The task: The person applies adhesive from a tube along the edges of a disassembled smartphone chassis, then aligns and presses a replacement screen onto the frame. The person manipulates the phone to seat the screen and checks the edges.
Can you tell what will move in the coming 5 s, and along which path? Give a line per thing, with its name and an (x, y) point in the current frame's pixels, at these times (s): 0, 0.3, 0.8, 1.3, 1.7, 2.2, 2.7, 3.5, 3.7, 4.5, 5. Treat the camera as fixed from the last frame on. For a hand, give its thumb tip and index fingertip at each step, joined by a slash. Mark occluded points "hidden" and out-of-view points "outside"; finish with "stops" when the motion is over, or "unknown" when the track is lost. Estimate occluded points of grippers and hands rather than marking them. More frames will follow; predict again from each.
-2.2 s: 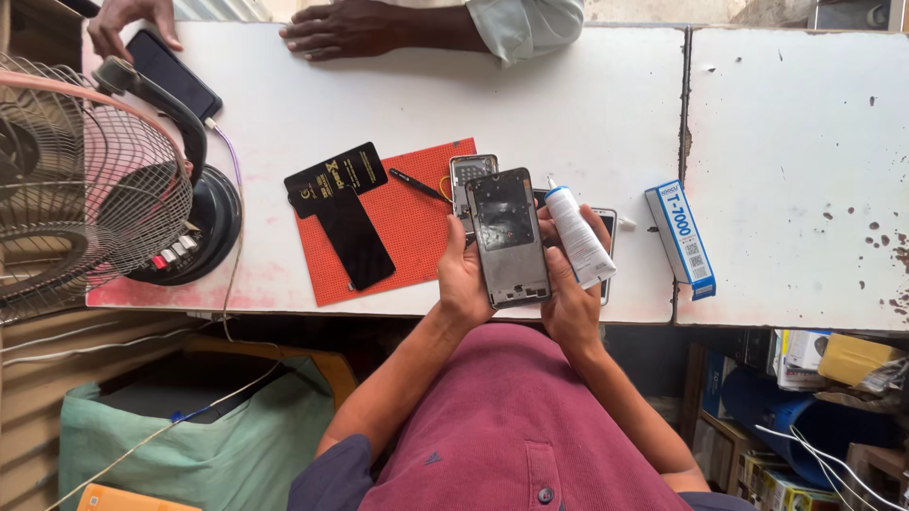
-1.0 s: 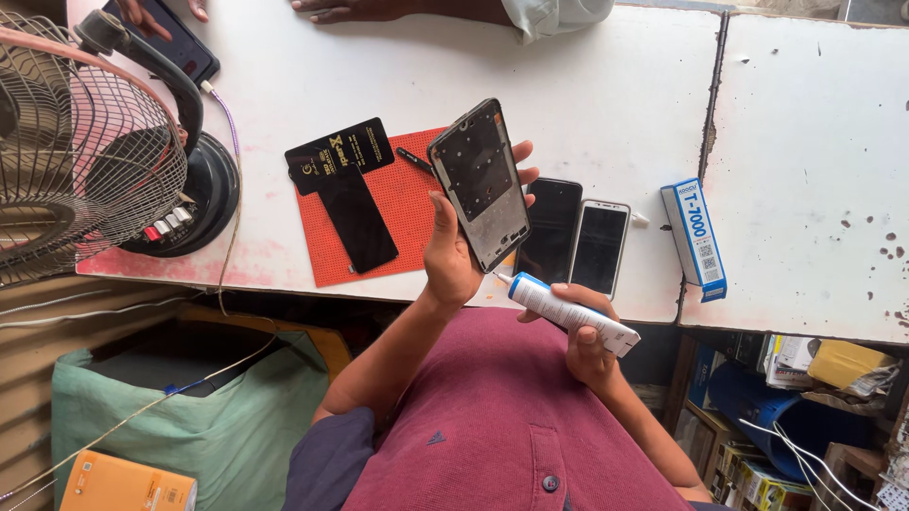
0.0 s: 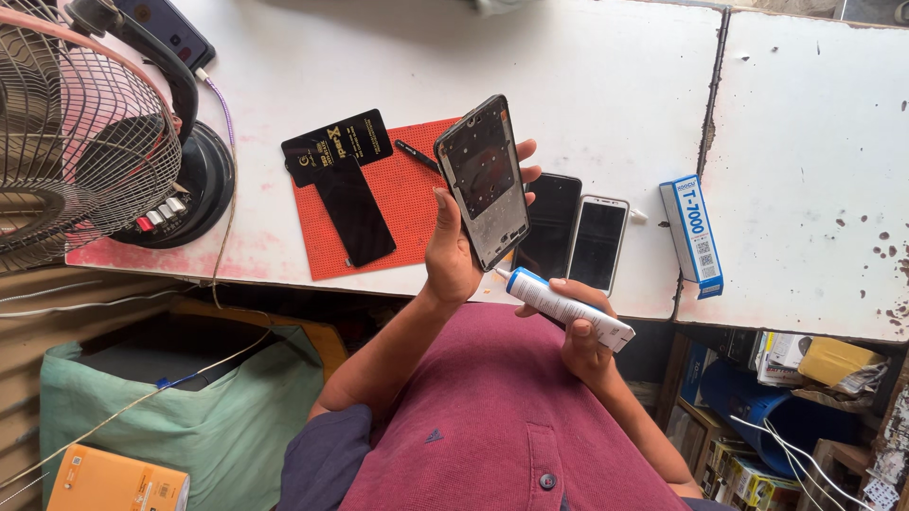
white and blue adhesive tube: (568, 308) (573, 304) (574, 307) (581, 302) (578, 304) (587, 299) (584, 302) (597, 293) (590, 298) (605, 287) (602, 289)
right hand: (582, 322)/(558, 283) (588, 318)/(565, 279) (588, 321)/(565, 282) (595, 318)/(575, 277) (592, 319)/(569, 280) (600, 316)/(580, 274) (598, 318)/(578, 278) (611, 311)/(591, 267) (605, 315)/(584, 273) (618, 304)/(599, 261) (615, 305)/(596, 262)

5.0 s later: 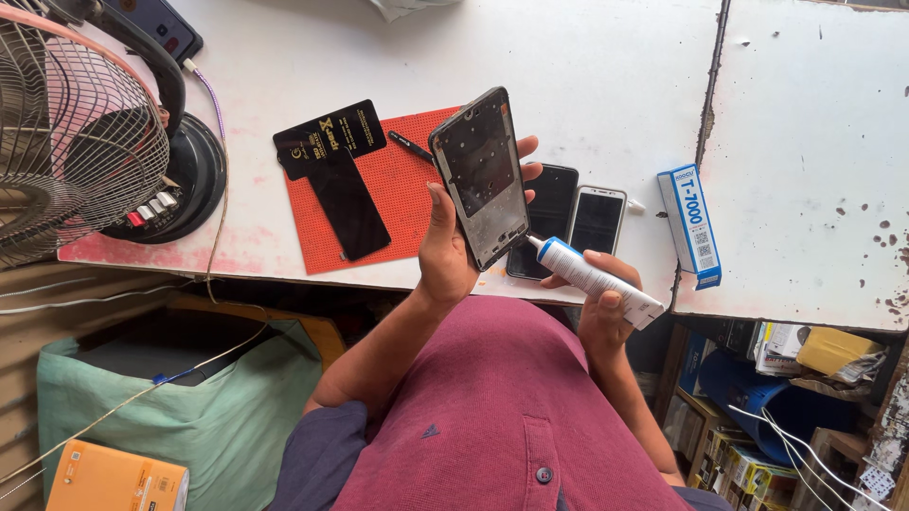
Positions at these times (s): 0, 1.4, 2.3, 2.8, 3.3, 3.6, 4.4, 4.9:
gray and black phone chassis: (480, 177) (478, 177) (519, 243) (521, 248) (529, 251) stops
white and blue adhesive tube: (598, 281) (603, 272) (718, 221) (646, 236) (611, 242) stops
left hand: (430, 185)/(497, 133) (428, 182)/(497, 131) (476, 206)/(550, 207) (486, 220)/(544, 215) (501, 230)/(549, 223) stops
right hand: (611, 297)/(592, 254) (616, 290)/(600, 245) (760, 241)/(722, 188) (661, 240)/(648, 210) (627, 252)/(612, 220) (623, 249)/(606, 217) stops

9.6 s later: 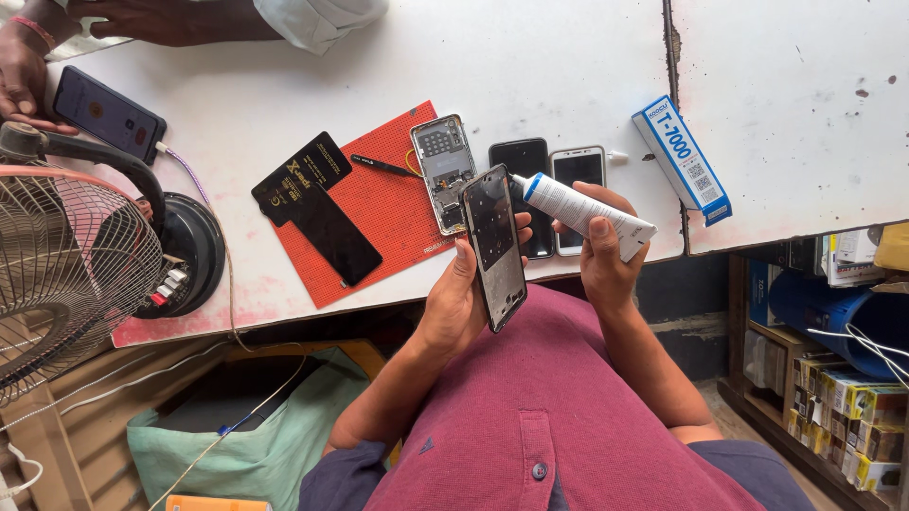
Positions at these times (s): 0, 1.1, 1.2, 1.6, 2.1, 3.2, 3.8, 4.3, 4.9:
gray and black phone chassis: (493, 247) (457, 212) (457, 215) (464, 223) (492, 237) (502, 223) stops
white and blue adhesive tube: (587, 214) (583, 190) (586, 189) (613, 189) (653, 191) (507, 275) (512, 274) (519, 271) (526, 265)
left hand: (458, 239)/(510, 212) (403, 212)/(444, 164) (419, 211)/(447, 162) (420, 228)/(445, 182) (419, 242)/(465, 203) (449, 210)/(503, 179) stops
right hand: (599, 219)/(585, 189) (618, 196)/(581, 173) (622, 196)/(583, 172) (648, 197)/(610, 169) (685, 204)/(654, 166) (498, 290)/(498, 250) (507, 285)/(504, 248) (512, 280)/(510, 246) (521, 274)/(518, 240)

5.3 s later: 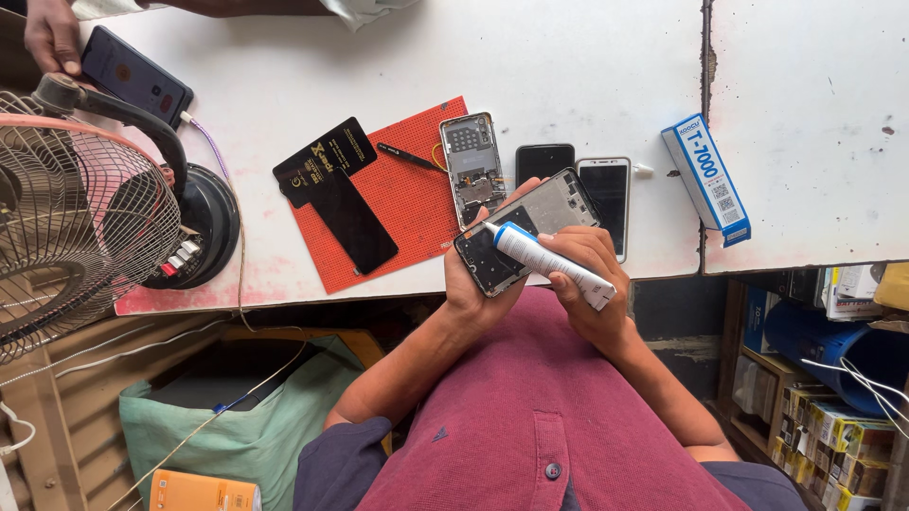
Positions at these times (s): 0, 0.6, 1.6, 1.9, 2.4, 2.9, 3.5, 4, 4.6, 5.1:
white and blue adhesive tube: (554, 264) (554, 265) (573, 256) (581, 252) (575, 256) (582, 252) (594, 245) (601, 243) (610, 236) (616, 232)
right hand: (545, 275)/(547, 239) (546, 273)/(547, 240) (568, 263)/(569, 231) (578, 258)/(576, 227) (569, 264)/(570, 233) (577, 256)/(577, 227) (593, 247)/(591, 221) (600, 242)/(597, 216) (610, 238)/(607, 212) (618, 235)/(613, 211)

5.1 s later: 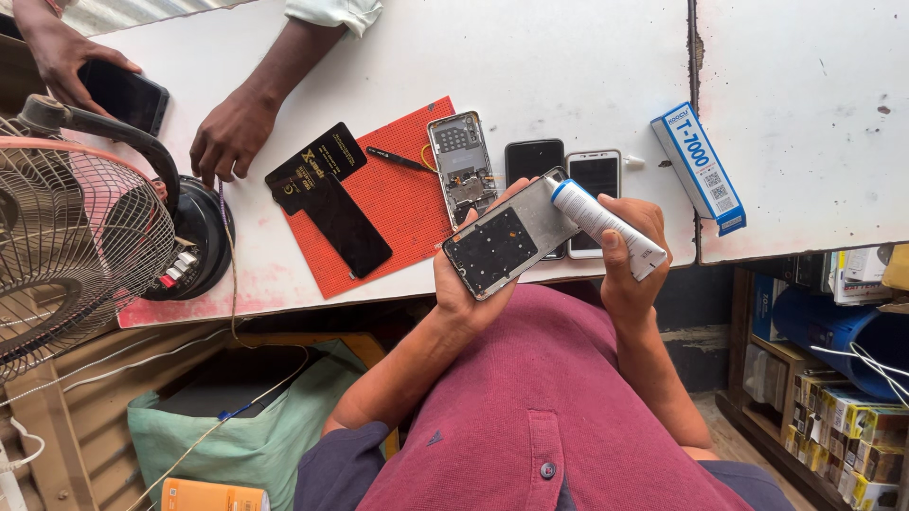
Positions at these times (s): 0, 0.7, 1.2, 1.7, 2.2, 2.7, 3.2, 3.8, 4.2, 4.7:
white and blue adhesive tube: (606, 227) (615, 221) (651, 199) (694, 225) (551, 297) stops
left hand: (468, 210)/(519, 185) (466, 208)/(520, 184) (465, 209)/(525, 186) (449, 200)/(526, 176) stops
right hand: (608, 230)/(604, 206) (615, 224)/(611, 198) (661, 200)/(653, 176) (712, 234)/(707, 208) (553, 305)/(539, 272) stops

